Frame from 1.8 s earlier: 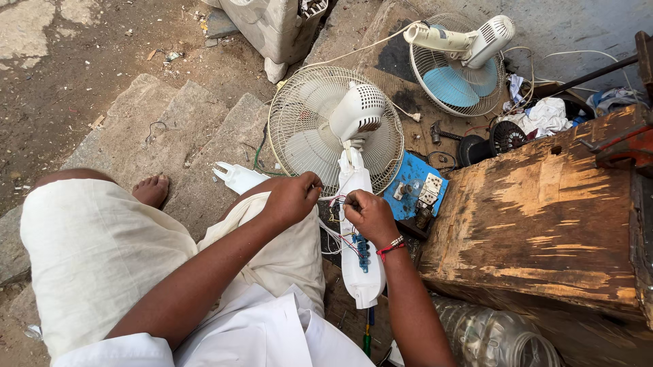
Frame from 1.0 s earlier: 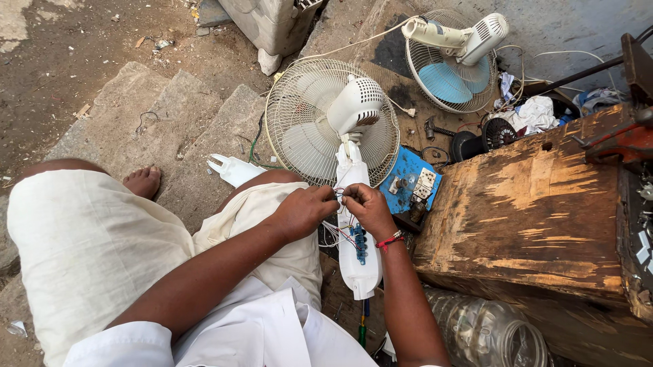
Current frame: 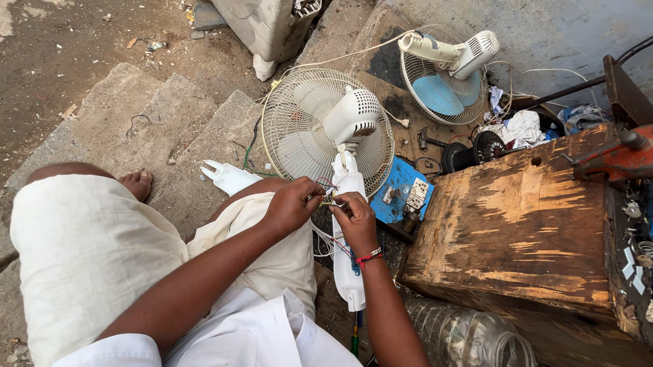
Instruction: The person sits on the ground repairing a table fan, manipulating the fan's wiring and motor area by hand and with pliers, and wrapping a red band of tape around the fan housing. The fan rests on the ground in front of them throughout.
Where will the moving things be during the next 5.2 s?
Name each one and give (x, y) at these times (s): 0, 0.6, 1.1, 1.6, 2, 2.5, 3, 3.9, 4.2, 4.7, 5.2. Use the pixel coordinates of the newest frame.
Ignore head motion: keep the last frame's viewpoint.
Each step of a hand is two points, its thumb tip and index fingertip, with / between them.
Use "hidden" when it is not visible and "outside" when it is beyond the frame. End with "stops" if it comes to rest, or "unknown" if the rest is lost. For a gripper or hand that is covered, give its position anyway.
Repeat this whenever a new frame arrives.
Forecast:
bundle of thin fan wires: (329, 198) (328, 194) (324, 198) stops
left hand: (320, 199)/(321, 194) (321, 199)/(320, 195) (322, 209)/(317, 203) (325, 209)/(318, 209) (319, 206)/(316, 210) (318, 208)/(311, 211) (315, 208)/(319, 215) (317, 218)/(312, 212) (317, 214)/(312, 212) (314, 207)/(306, 215) (310, 217)/(310, 211)
right hand: (332, 207)/(336, 199) (340, 198)/(339, 194) (328, 202)/(328, 196) (324, 210)/(323, 203) (322, 214)/(324, 209) (321, 213)/(324, 208) (321, 214)/(322, 208) (322, 215)/(325, 209) (321, 215)/(323, 210) (324, 210)/(327, 206) (340, 200)/(337, 196)

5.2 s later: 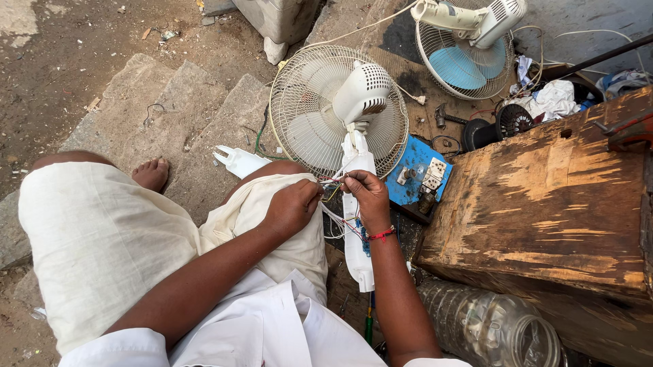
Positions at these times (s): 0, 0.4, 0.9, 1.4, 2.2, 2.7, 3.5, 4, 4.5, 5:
bundle of thin fan wires: (331, 183) (333, 181) (333, 181) (329, 175) (318, 175) (314, 175) (311, 173) (319, 174) stops
left hand: (319, 198)/(319, 192) (324, 198)/(323, 192) (325, 197)/(325, 191) (326, 180)/(327, 178) (312, 179)/(310, 177) (310, 176)/(313, 176) (304, 173)/(307, 169) (307, 189)/(312, 181) (311, 183)/(310, 190) (304, 192)/(309, 184)
right hand: (350, 180)/(347, 177) (351, 178)/(348, 174) (350, 178)/(347, 174) (333, 183)/(333, 180) (321, 182)/(323, 178) (317, 182)/(318, 177) (316, 183)/(319, 179) (319, 186)/(319, 180) stops

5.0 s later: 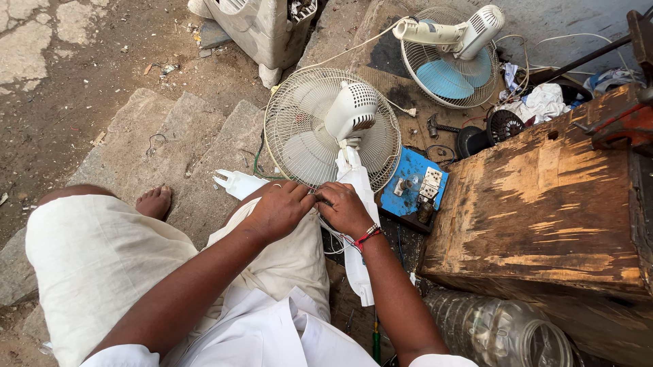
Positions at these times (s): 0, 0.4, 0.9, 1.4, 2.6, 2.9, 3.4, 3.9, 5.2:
left hand: (302, 210)/(305, 201) (305, 209)/(303, 204) (301, 198)/(299, 196) (299, 209)/(302, 202) (297, 211)/(303, 203) (304, 201)/(303, 209) (302, 207)/(308, 197) (296, 210)/(295, 205) (300, 209)/(298, 215)

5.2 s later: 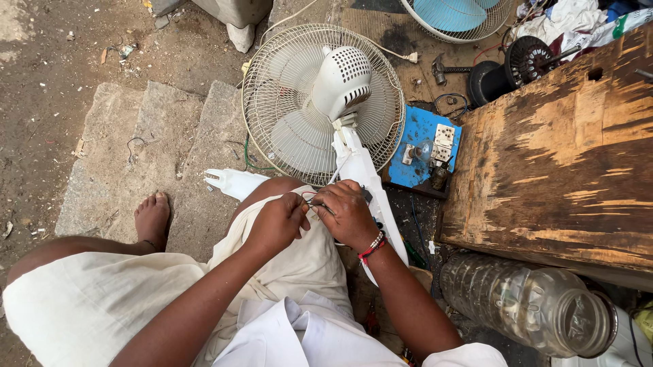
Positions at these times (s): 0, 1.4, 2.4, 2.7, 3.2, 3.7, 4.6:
bundle of thin fan wires: (309, 199) (327, 184) (328, 186) (326, 186) (326, 182) (323, 180) (318, 187)
small metal wire cutter: (321, 206) (343, 188) hidden hidden (338, 184) (338, 186) (339, 190)
left hand: (304, 209)/(303, 215) (326, 196)/(320, 196) (325, 194)/(324, 192) (326, 191)/(321, 192) (323, 191)/(321, 189) (322, 191)/(319, 188) (315, 192)/(314, 189)
right hand: (314, 210)/(316, 202) (333, 189)/(332, 183) (333, 188)/(332, 186) (334, 187)/(331, 185) (330, 188)/(329, 178) (330, 188)/(330, 179) (326, 191)/(328, 185)

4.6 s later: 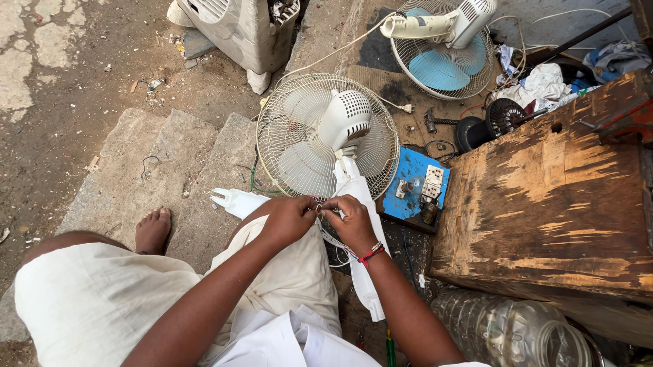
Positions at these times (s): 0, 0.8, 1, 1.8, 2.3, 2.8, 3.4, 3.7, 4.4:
small metal wire cutter: (336, 212) (337, 217) (336, 217) (338, 220) (340, 219) hidden hidden hidden (329, 260)
left hand: (314, 212)/(313, 210) (320, 215)/(324, 213) (319, 215)/(321, 212) (318, 214)/(319, 219) (317, 215)/(319, 219) (328, 213)/(326, 218) (322, 221)/(313, 217) (307, 217)/(301, 214) (302, 219)/(295, 214)
right hand: (324, 212)/(327, 207) (327, 217)/(329, 211) (326, 218)/(326, 210) (327, 218)/(325, 214) (328, 219)/(329, 215) (330, 215)/(334, 213) (327, 218)/(330, 215) (316, 217)/(319, 212) (323, 257)/(328, 247)

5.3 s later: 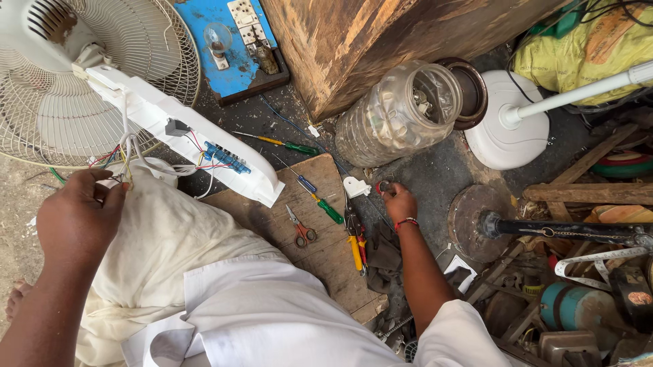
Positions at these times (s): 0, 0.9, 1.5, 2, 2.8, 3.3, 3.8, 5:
bundle of thin fan wires: (124, 168) (143, 162) (143, 162) (143, 162) (143, 162) (149, 166) (155, 160) (158, 158)
red tape roll: (385, 189) (172, 221) (152, 224) (157, 219) (191, 201) (197, 180) (191, 172) (197, 168)
left hand: (121, 188)/(105, 183) (188, 242)/(163, 223) (164, 221)/(162, 218) (161, 214)/(163, 212) (175, 190)/(182, 192) (172, 181)/(164, 178) (170, 180)/(166, 180) (182, 184)/(172, 174)
right hand: (381, 189)/(386, 182) (208, 213)/(198, 186) (180, 219)/(153, 191) (181, 221)/(161, 194) (195, 188)/(194, 187) (193, 164)/(195, 165) (185, 161)/(187, 160) (187, 157)/(187, 158)

